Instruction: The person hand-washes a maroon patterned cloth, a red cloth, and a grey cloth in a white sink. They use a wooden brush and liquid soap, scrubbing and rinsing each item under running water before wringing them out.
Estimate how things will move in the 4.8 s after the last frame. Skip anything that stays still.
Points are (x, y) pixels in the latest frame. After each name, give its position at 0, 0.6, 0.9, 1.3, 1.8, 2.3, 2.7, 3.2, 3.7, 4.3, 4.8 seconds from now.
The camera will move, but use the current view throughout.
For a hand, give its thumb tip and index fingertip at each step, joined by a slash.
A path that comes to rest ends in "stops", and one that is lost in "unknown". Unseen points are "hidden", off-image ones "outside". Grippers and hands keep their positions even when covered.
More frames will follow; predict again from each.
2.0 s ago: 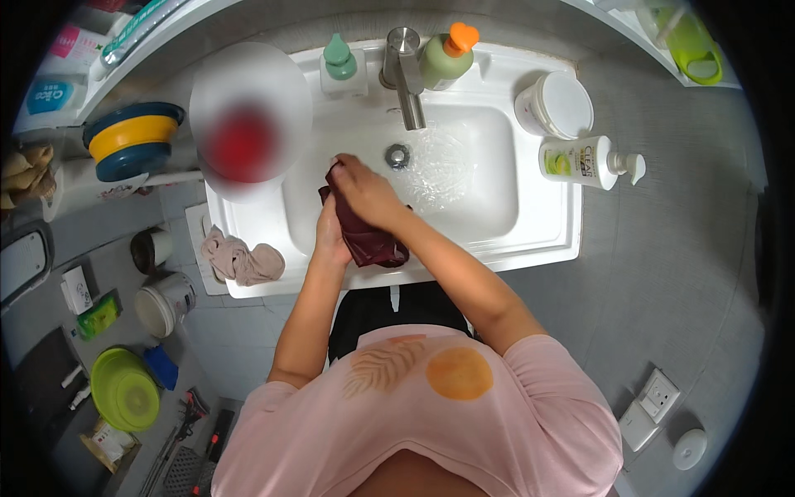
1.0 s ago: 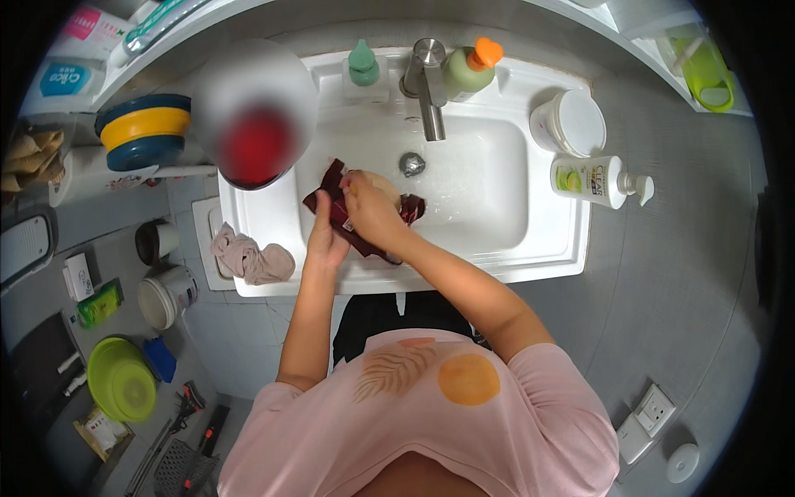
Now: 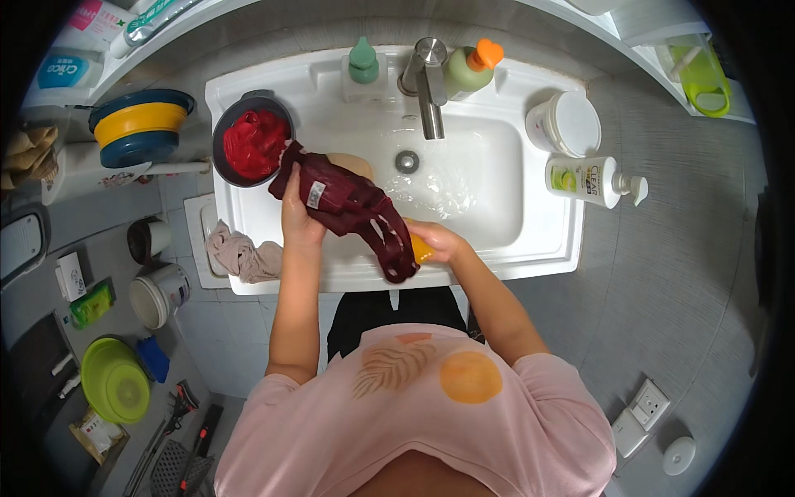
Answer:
maroon bra with beige lining: (347, 205) (363, 218) (371, 212) (363, 232) (367, 222) (340, 207) (364, 207) (369, 192) (363, 213) (388, 243) (370, 237)
orange soap bar: (420, 248) (388, 216) (395, 204) (403, 189) (411, 174) hidden hidden hidden hidden hidden hidden
left hand: (297, 165)/(308, 157) (339, 178)/(367, 189) (346, 185)/(365, 177) (338, 179)/(364, 172) (320, 178)/(350, 171) (301, 169)/(323, 165) (336, 159)/(358, 160) (348, 145)/(369, 150) (340, 175)/(353, 170) (358, 212)/(374, 203) (344, 204)/(360, 195)
right hand: (399, 220)/(381, 223) (367, 179)/(363, 187) (345, 206)/(330, 190) (350, 191)/(347, 171) (397, 182)/(386, 174) unknown

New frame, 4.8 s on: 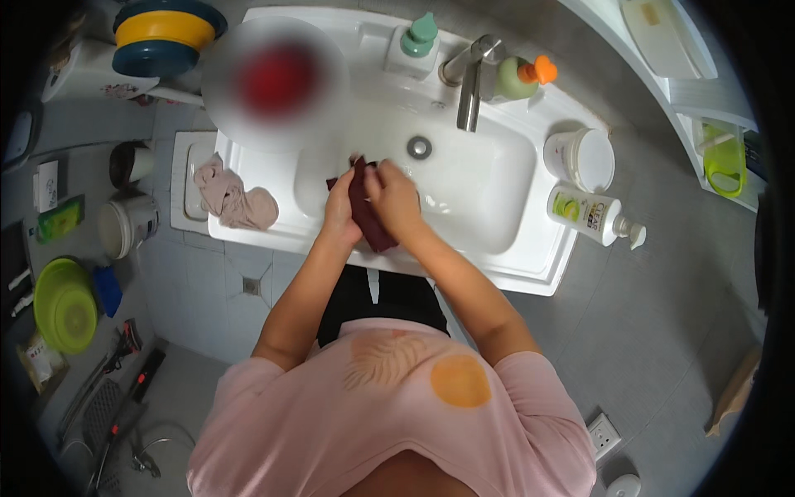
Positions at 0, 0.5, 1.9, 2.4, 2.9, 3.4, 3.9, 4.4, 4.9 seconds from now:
maroon bra with beige lining: (369, 211) (386, 192) (403, 185) (416, 185) (409, 173) (415, 161) (457, 205) (421, 189) (415, 173)
left hand: (352, 171)/(370, 167) (349, 151)/(372, 151) (395, 141)/(408, 145) (404, 169)/(404, 164) (395, 141)/(405, 144) (383, 141)/(397, 143) (443, 223)/(450, 185) (414, 159)/(409, 160) (397, 142)/(413, 146)
right hand: (367, 179)/(380, 176) (399, 195)/(397, 179) (403, 144)/(408, 145) (430, 162)/(438, 154) (383, 170)/(394, 159) (417, 187)/(432, 151) (485, 206)/(484, 164) (433, 162)/(438, 152) (388, 180)/(389, 167)

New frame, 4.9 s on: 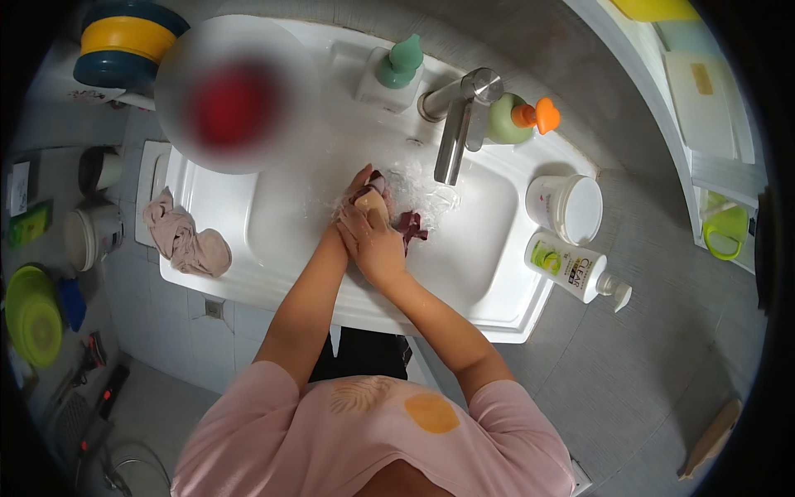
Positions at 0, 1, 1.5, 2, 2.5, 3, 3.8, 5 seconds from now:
maroon bra with beige lining: (384, 214) (389, 228) (402, 227) (417, 233) (393, 223) (414, 228) (398, 224) (377, 219)
left hand: (367, 177)/(384, 182) (385, 206)/(373, 203) (361, 180)/(381, 183) (413, 223)/(413, 217) (386, 202)/(378, 199) (372, 176)/(387, 186) (389, 200)/(381, 196) (367, 180)/(359, 181)
right hand: (353, 222)/(355, 208) (402, 194)/(410, 187) (352, 204)/(358, 197) (437, 197)/(431, 197) (405, 198)/(408, 182) (359, 210)/(367, 200) (408, 185)/(415, 178) (393, 192)/(410, 186)

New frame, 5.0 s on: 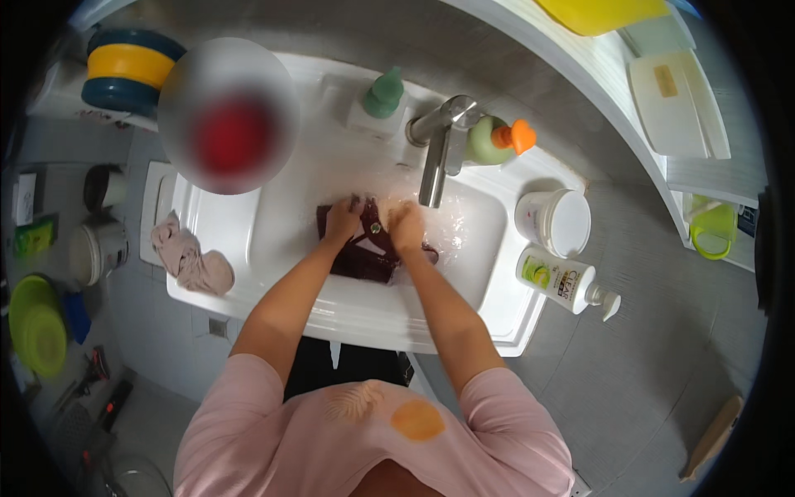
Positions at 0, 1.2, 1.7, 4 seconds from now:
maroon bra with beige lining: (371, 241) (358, 255) (356, 263) (369, 281)
left hand: (360, 204)/(353, 206) (357, 244)/(334, 204) (345, 236)/(353, 214) (291, 165)/(353, 176)
right hand: (385, 215)/(401, 208) (401, 235)/(385, 221) (393, 243)/(385, 212) (396, 241)/(342, 223)

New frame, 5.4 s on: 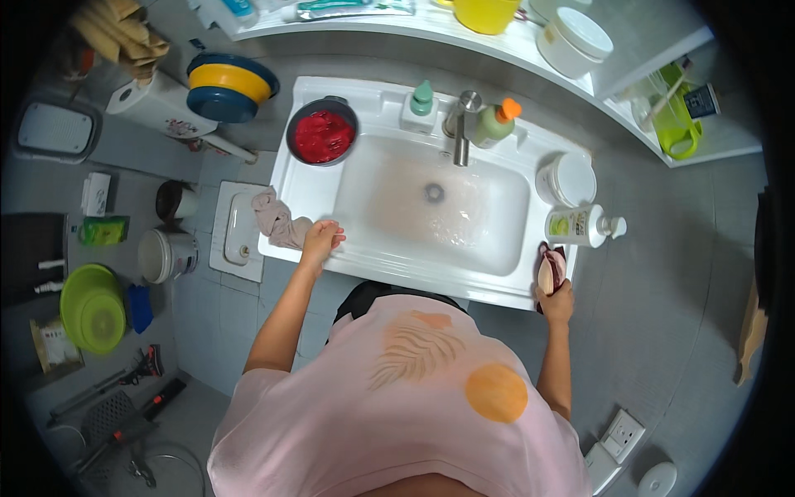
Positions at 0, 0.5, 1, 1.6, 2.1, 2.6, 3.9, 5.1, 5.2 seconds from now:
maroon bra with beige lining: (551, 272) (545, 274) (544, 269) (537, 287) stops
red cloth: (323, 135) (323, 135) (319, 132) (326, 141) (323, 139) (321, 138) (312, 127) stops
left hand: (335, 223)/(338, 224) (263, 228)/(258, 222) (322, 141)/(327, 135) (328, 145)/(336, 136) (316, 127)/(320, 123) (304, 157)/(306, 142) (290, 131)/(284, 124) (294, 134)/(294, 122) (287, 132)/(290, 123)
right hand: (537, 291)/(563, 281) (532, 288)/(556, 266) (532, 268)/(535, 263) (468, 273)/(466, 265) (386, 208)/(379, 204) (327, 127)/(334, 130) (339, 130)/(344, 121) (308, 91)/(307, 96) (316, 93)/(315, 98)

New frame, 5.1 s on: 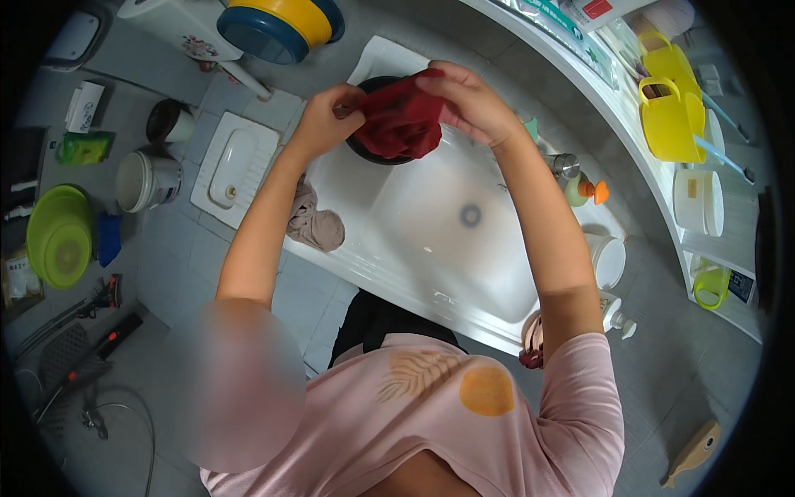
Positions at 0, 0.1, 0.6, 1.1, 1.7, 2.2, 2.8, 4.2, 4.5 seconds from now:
red cloth: (400, 118) (401, 115) (402, 156) (406, 153) (402, 149) (401, 152) (399, 186) (393, 171) (400, 179)
small dark grey basin: (386, 122) (386, 122) (386, 122) (386, 122) (386, 122) (386, 122) (392, 155) stops
left hand: (361, 111)/(364, 95) (354, 106)/(359, 93) (386, 116)/(372, 112) (380, 122)/(385, 124) (383, 123)/(385, 124) (379, 124)/(385, 128) (384, 146)/(386, 150) (378, 146)/(383, 149) (389, 147)/(387, 153)
right hand: (422, 77)/(417, 84) (427, 83)/(421, 87) (389, 113)/(397, 106) (383, 122)/(382, 117) (391, 112)/(392, 106) (390, 112)/(389, 105) (385, 159)/(387, 155) (393, 137)/(398, 132) (390, 146)/(386, 137)

